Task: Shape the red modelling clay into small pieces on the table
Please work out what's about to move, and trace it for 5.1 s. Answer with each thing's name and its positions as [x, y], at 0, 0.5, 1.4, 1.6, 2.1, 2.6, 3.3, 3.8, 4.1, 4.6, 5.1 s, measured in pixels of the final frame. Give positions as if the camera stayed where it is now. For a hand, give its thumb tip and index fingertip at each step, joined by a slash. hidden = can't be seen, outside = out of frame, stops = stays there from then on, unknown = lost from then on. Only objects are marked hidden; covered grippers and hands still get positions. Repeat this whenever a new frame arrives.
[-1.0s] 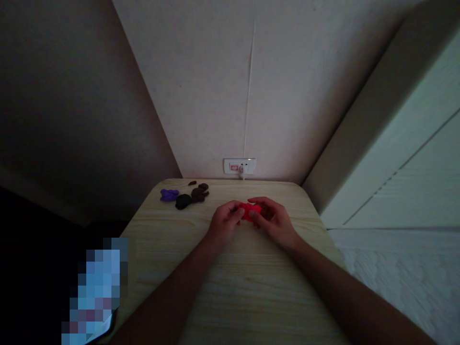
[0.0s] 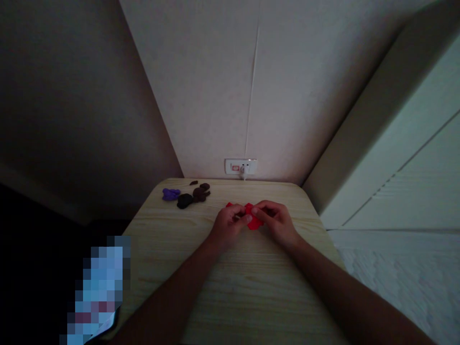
large red clay piece: [252, 217] [252, 211] [247, 206] [250, 208] [249, 208] [249, 206] [252, 205] [250, 206] [249, 206] [250, 208] [252, 208]
left hand: [255, 216]/[254, 219] [254, 211]/[251, 212] [246, 204]/[245, 206] [245, 206]/[241, 191] [246, 204]/[242, 205] [249, 210]/[245, 205] [248, 210]/[248, 205] [250, 208]/[245, 199] [251, 210]/[247, 200] [255, 211]/[252, 209] [252, 208]/[250, 205]
right hand: [252, 210]/[252, 214] [256, 203]/[252, 205] [247, 217]/[244, 208] [252, 217]/[246, 212] [247, 216]/[249, 208] [250, 210]/[249, 208] [254, 207]/[255, 197] [249, 215]/[246, 206] [251, 213]/[249, 207] [248, 214]/[251, 215] [256, 206]/[251, 208]

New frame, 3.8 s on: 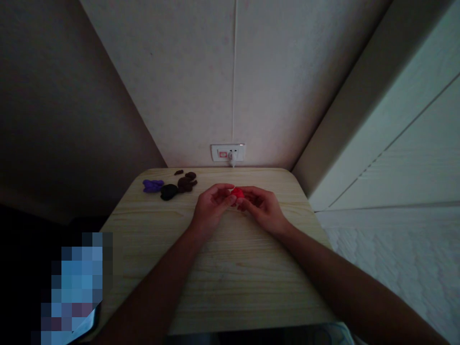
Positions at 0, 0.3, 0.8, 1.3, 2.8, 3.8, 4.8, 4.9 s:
left hand: [238, 196]/[233, 187] [239, 198]/[235, 188] [243, 199]/[240, 197] [240, 196]/[238, 192] [237, 195]/[235, 188] [234, 196]/[240, 194] [205, 186]/[217, 189] [207, 186]/[218, 189]
right hand: [236, 203]/[234, 194] [239, 201]/[237, 194] [236, 202]/[239, 203] [243, 193]/[239, 195] [242, 194]/[240, 186] [238, 203]/[240, 193] [257, 187]/[269, 197] [257, 186]/[269, 197]

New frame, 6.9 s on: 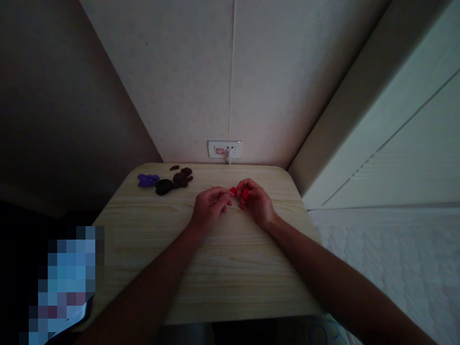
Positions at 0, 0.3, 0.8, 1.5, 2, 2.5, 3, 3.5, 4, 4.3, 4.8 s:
large red clay piece: [245, 195] [243, 195] [234, 196] [231, 191] [193, 187] hidden hidden hidden [205, 187] [227, 192] [226, 189]
left hand: [230, 195]/[234, 196] [235, 199]/[236, 197] [235, 197]/[236, 192] [231, 192]/[232, 190] [193, 184]/[194, 182] [195, 177]/[194, 196] [199, 177]/[206, 187] [205, 180]/[203, 192] [213, 187]/[207, 185] [234, 199]/[227, 191] [230, 194]/[225, 185]
right hand: [247, 195]/[241, 189] [248, 192]/[239, 186] [244, 185]/[235, 182] [230, 195]/[231, 192] [246, 182]/[242, 181] [238, 190]/[236, 184] [233, 190]/[233, 185] [235, 190]/[234, 186] [240, 188]/[237, 184] [242, 185]/[238, 181] [227, 196]/[228, 191]

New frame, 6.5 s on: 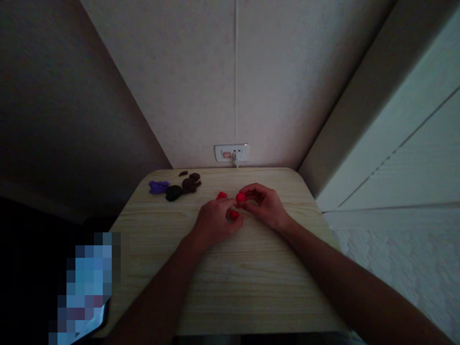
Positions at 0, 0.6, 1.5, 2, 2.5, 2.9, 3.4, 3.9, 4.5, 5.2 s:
small round red clay piece: [241, 197] [206, 184] [211, 192] [213, 196] [214, 197] [216, 196] [221, 197] [218, 197] [215, 195] hidden
small squarish red clay piece: [221, 196] [221, 196] [221, 196] [229, 189] [231, 193] [232, 193] [229, 191] [227, 191] [225, 192] [226, 196]
left hand: [239, 215]/[238, 211] [212, 184]/[210, 183] [202, 183]/[204, 197] [229, 190]/[229, 187] [226, 190]/[230, 193] [227, 190]/[229, 188] [231, 192]/[232, 194] [228, 194]/[229, 198] [228, 194]/[229, 194] [231, 196]/[231, 196]
right hand: [239, 205]/[242, 194] [238, 202]/[239, 190] [224, 196]/[224, 186] [227, 192]/[229, 187] [229, 194]/[230, 192] [230, 192]/[231, 192] [232, 194]/[232, 193] [229, 199]/[232, 200] [229, 191]/[232, 199] [235, 189]/[237, 184]

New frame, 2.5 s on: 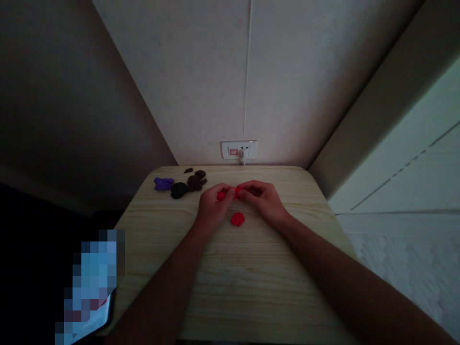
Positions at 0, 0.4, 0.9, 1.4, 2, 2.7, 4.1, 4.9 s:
left hand: [233, 188]/[237, 192] [234, 189]/[236, 186] [238, 191]/[240, 193] [235, 193]/[236, 197] [235, 193]/[236, 193] [238, 195]/[238, 195] [221, 177]/[224, 180] [226, 193]/[230, 192]
right hand: [236, 193]/[237, 190] [238, 191]/[238, 190] [239, 193]/[239, 192] [237, 198]/[239, 199] [236, 190]/[240, 198] [242, 188]/[245, 182] [248, 179]/[248, 190] [242, 194]/[237, 193]

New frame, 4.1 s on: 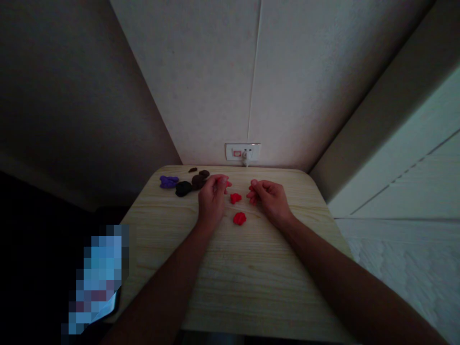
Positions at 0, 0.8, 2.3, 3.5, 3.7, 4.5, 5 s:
small squarish red clay piece: [235, 197] [235, 197] [238, 198] [225, 191] stops
left hand: [225, 177]/[228, 180] [228, 193]/[232, 192] [238, 200]/[239, 200] [233, 189]/[234, 195] stops
right hand: [250, 180]/[250, 191] [244, 194]/[239, 193] [242, 199]/[240, 199] [252, 182]/[255, 186] [253, 186]/[258, 187] [252, 179]/[252, 189] [255, 183]/[261, 190]

